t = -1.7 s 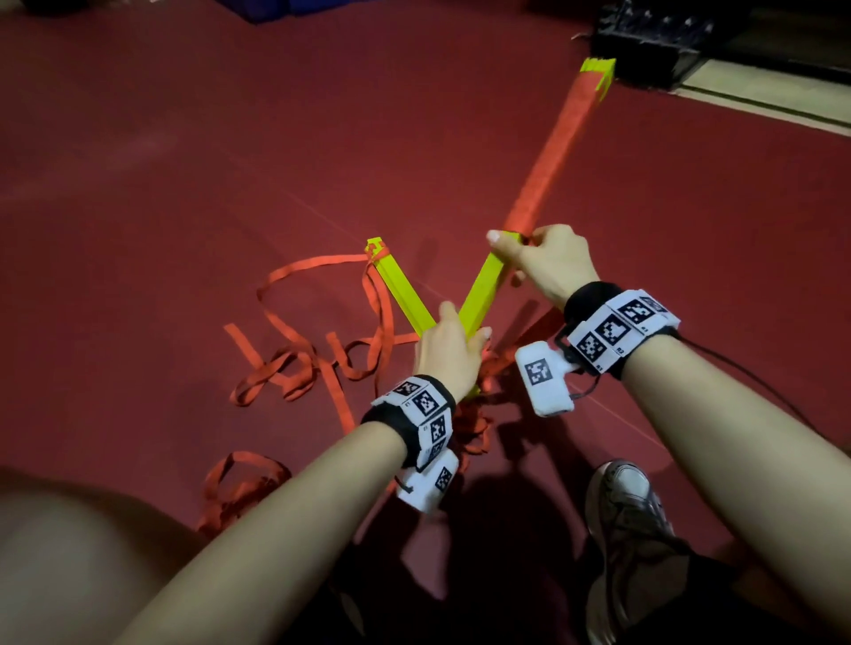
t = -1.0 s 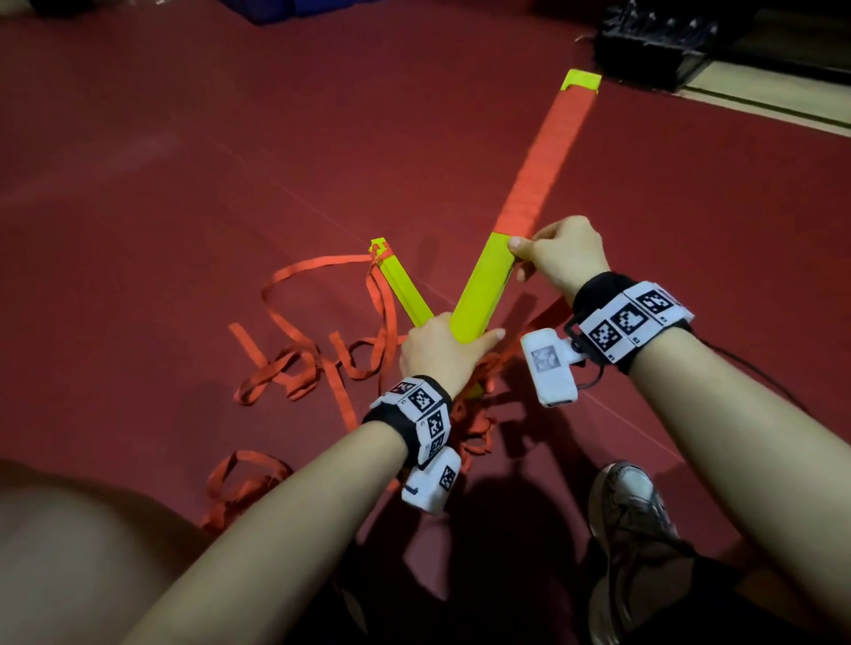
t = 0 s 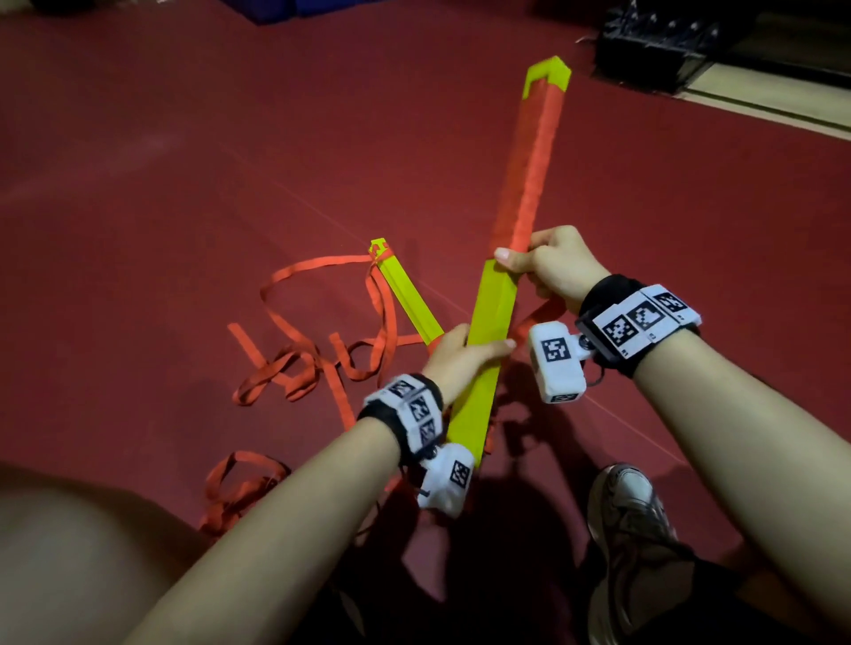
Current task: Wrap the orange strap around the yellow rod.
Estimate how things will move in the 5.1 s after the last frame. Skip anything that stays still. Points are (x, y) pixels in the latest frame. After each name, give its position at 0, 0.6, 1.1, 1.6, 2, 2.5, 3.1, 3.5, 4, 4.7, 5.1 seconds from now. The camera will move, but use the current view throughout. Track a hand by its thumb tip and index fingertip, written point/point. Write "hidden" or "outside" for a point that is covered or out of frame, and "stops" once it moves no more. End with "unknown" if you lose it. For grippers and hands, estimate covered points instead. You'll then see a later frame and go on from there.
yellow rod, partly wrapped in orange: (505, 262) (499, 254) (504, 270) (506, 263) (496, 276) (501, 268) (492, 269) (510, 271) (464, 276) (433, 264) (419, 272)
orange strap: (515, 247) (510, 241) (510, 258) (517, 252) (503, 266) (508, 261) (500, 257) (524, 252) (484, 277) (490, 270) (516, 264)
left hand: (520, 343)/(496, 344) (484, 332)/(461, 316) (514, 353)/(509, 356) (473, 357)/(454, 300) (514, 354)/(512, 351) (480, 341)/(458, 318) (500, 332)/(478, 344) (510, 364)/(479, 309) (473, 286)/(475, 289) (450, 274)/(433, 265) (440, 275)/(419, 265)
right hand: (491, 253)/(507, 270) (497, 243)/(518, 277) (497, 266)/(507, 282) (484, 256)/(510, 281) (487, 273)/(501, 289) (476, 269)/(499, 293) (494, 262)/(517, 290) (497, 257)/(514, 281) (494, 291)/(490, 300) (535, 300)/(539, 305) (576, 255)/(569, 266)

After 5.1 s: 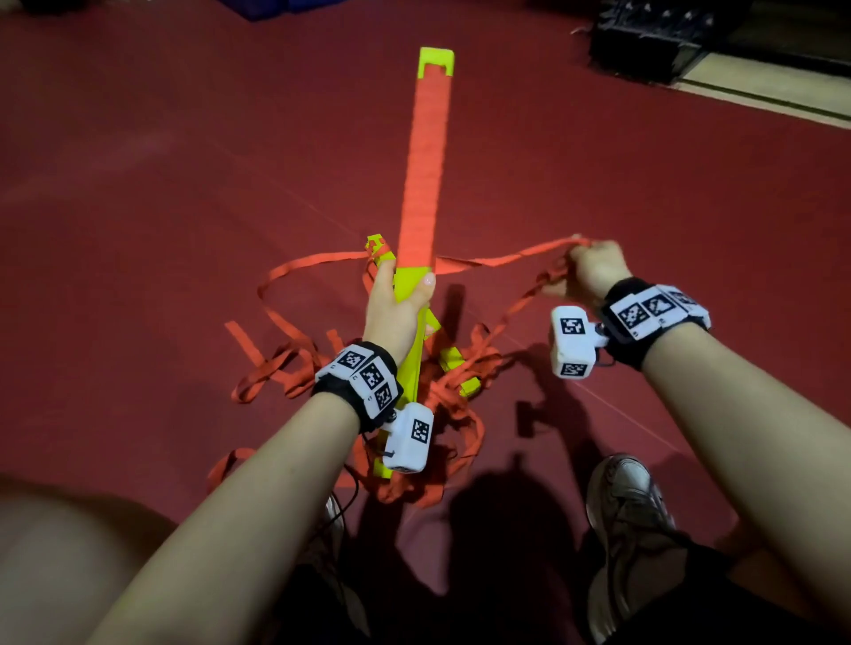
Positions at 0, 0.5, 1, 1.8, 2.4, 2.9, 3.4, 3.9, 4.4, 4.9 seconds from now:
yellow rod, partly wrapped in orange: (415, 266) (476, 260) (411, 240) (378, 228) (350, 225) (394, 254) (470, 283) (450, 280) (481, 260) (455, 270)
orange strap: (512, 257) (507, 227) (458, 310) (474, 346) (480, 344) (452, 303) (487, 278) (477, 285) (488, 253) (469, 260)
left hand: (435, 268)/(415, 259) (495, 284)/(484, 263) (427, 237)/(423, 248) (399, 224)/(392, 229) (380, 226)/(369, 229) (415, 245)/(410, 253) (489, 297)/(485, 271) (464, 281)/(451, 277) (496, 301)/(475, 272) (473, 296)/(448, 300)
right hand: (572, 247)/(564, 257) (515, 199)/(498, 233) (470, 383)/(463, 387) (481, 395)/(453, 389) (506, 395)/(464, 365) (472, 317)/(460, 275) (486, 302)/(482, 299) (492, 292)/(483, 307) (465, 258)/(486, 289) (471, 260)/(488, 286)

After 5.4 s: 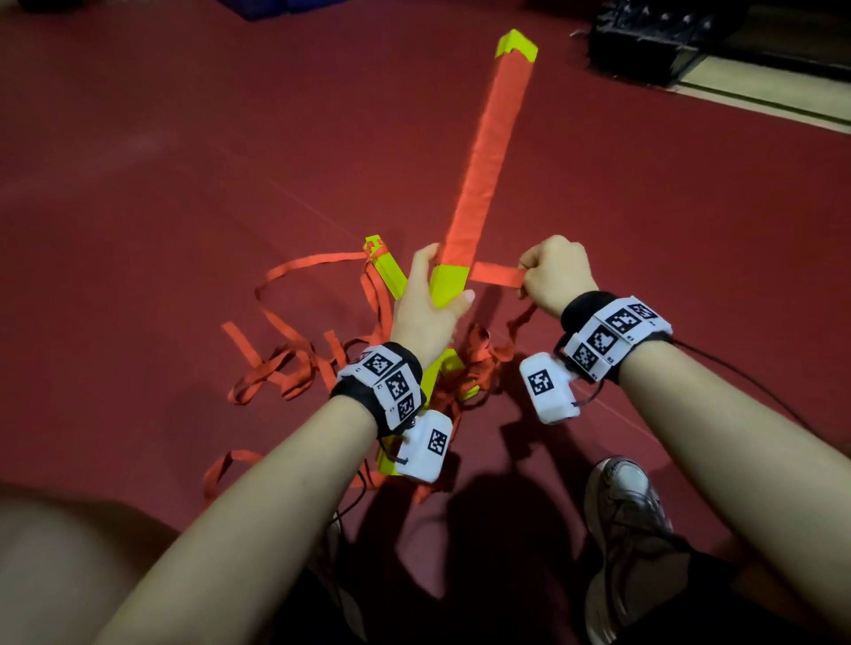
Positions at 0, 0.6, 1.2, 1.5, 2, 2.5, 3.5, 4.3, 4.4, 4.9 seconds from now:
yellow rod, partly wrapped in orange: (453, 263) (479, 256) (464, 258) (461, 254) (491, 255) (462, 263) (411, 215) (416, 218) (412, 213) (392, 210)
orange strap: (492, 274) (493, 266) (483, 268) (491, 267) (496, 248) (478, 271) (496, 266) (486, 262) (470, 284) (486, 291)
left hand: (470, 293)/(443, 249) (494, 294)/(467, 252) (484, 301)/(465, 274) (478, 289)/(462, 269) (490, 320)/(472, 271) (493, 295)/(475, 304) (425, 246)/(408, 218) (443, 242)/(438, 232) (436, 236)/(432, 228) (415, 235)/(405, 222)
right hand: (537, 285)/(519, 292) (501, 289)/(488, 282) (494, 274)/(488, 284) (524, 281)/(491, 289) (462, 256)/(490, 284) (492, 282)/(493, 297) (559, 333)/(558, 341) (487, 335)/(451, 313) (462, 362)/(447, 354) (531, 323)/(535, 354)

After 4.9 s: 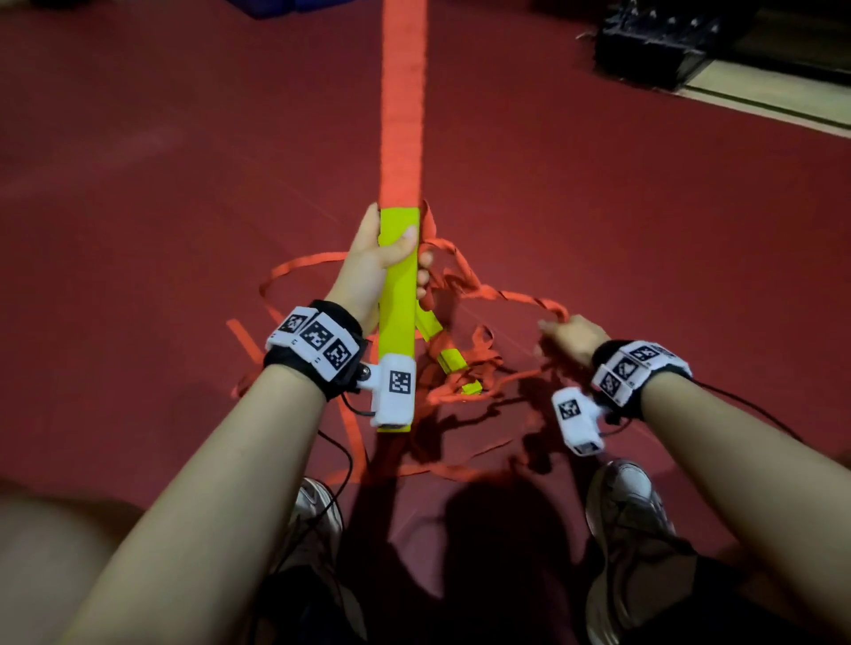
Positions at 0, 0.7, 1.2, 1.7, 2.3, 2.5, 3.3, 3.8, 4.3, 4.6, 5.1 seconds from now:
yellow rod, partly wrapped in orange: (400, 209) (444, 238) (431, 239) (414, 232) (449, 237) (455, 246) (407, 255) (434, 261) (459, 255) (451, 246) (481, 245)
orange strap: (492, 291) (484, 283) (476, 307) (492, 281) (475, 273) (470, 284) (494, 261) (461, 338) (486, 268) (481, 274) (482, 245)
left hand: (423, 235)/(413, 221) (465, 268)/(457, 250) (445, 274)/(438, 256) (433, 266)/(426, 246) (471, 274)/(459, 251) (470, 283)/(459, 262) (426, 281)/(402, 256) (449, 290)/(443, 266) (470, 288)/(466, 275) (458, 277)/(453, 258) (467, 314)/(458, 259)
right hand: (536, 324)/(540, 355) (481, 294)/(499, 306) (507, 352)/(516, 355) (524, 300)/(518, 303) (478, 289)/(477, 295) (473, 302)/(472, 313) (564, 182)/(544, 230) (532, 311)/(508, 268) (508, 280)/(486, 280) (509, 296)/(486, 302) (450, 255)/(499, 285)

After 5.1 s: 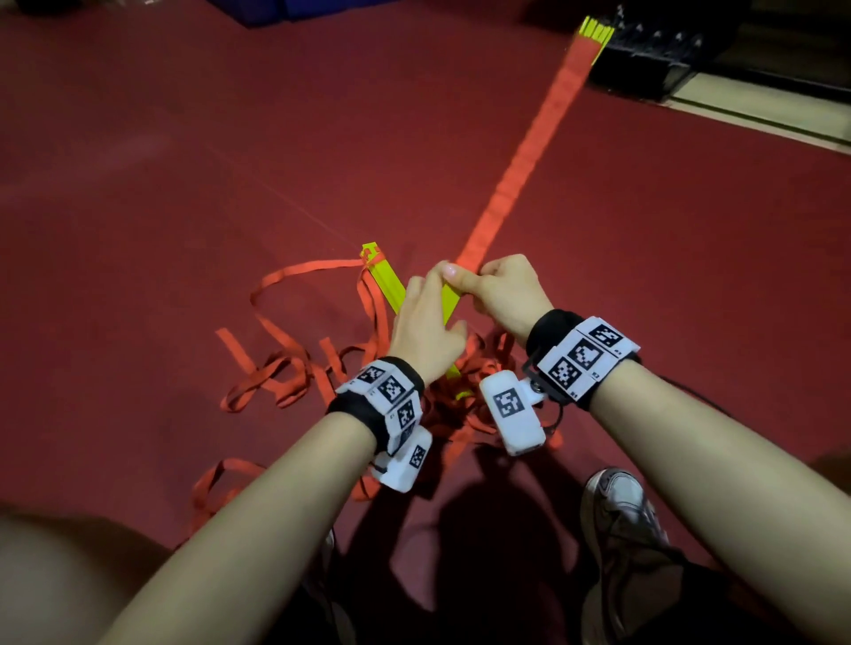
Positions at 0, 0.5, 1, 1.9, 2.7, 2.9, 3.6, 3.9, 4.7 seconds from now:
yellow rod, partly wrapped in orange: (472, 255) (447, 267) (459, 266) (482, 259) (462, 248) (451, 240) (460, 264) (451, 263) (409, 245)
orange strap: (473, 255) (454, 260) (467, 267) (492, 262) (490, 266) (489, 260) (467, 264) (461, 270) (507, 256)
left hand: (459, 324)/(450, 269) (471, 306)/(443, 316) (482, 322)/(486, 313) (482, 283)/(482, 255) (463, 270)/(461, 250) (447, 263)/(455, 281) (468, 312)/(427, 286) (472, 319)/(443, 282) (427, 256)/(421, 257)
right hand: (441, 265)/(491, 295) (449, 271)/(474, 299) (472, 276)/(478, 296) (497, 291)/(480, 278) (529, 287)/(498, 291) (537, 287)/(498, 280) (447, 279)/(497, 299) (467, 281)/(477, 300) (610, 239)/(594, 229)

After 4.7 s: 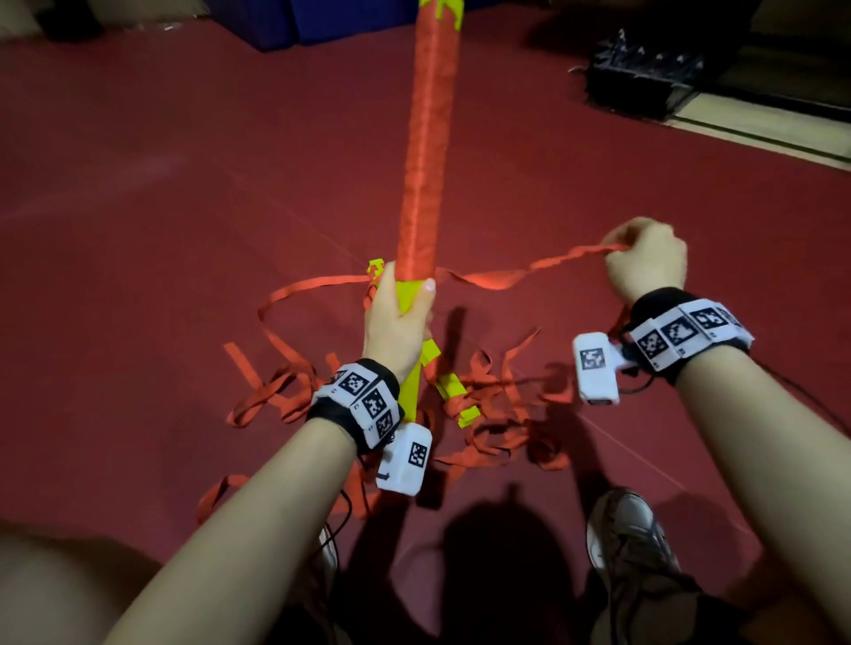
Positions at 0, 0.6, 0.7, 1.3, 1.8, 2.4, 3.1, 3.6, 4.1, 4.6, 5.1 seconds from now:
yellow rod, partly wrapped in orange: (416, 266) (461, 279) (459, 280) (459, 281) (449, 280) (444, 282) (475, 301) (491, 277) (476, 287) (497, 267) (491, 286)
orange strap: (512, 275) (477, 293) (477, 296) (490, 299) (493, 306) (476, 305) (483, 289) (502, 287) (487, 292) (501, 266) (501, 281)
left hand: (434, 277)/(428, 277) (470, 298)/(469, 297) (466, 299)/(464, 300) (468, 301)/(466, 300) (467, 297)/(460, 296) (454, 301)/(451, 296) (494, 344)/(462, 308) (486, 366)/(483, 356) (479, 352)/(466, 347) (468, 331)/(449, 304) (490, 330)/(478, 335)
right hand: (614, 260)/(598, 250) (481, 312)/(470, 303) (497, 302)/(479, 294) (526, 306)/(500, 301) (542, 328)/(523, 342) (479, 304)/(477, 309) (473, 294)/(505, 311) (495, 318)/(494, 317) (499, 307)/(505, 314) (467, 284)/(478, 300) (484, 292)/(510, 303)

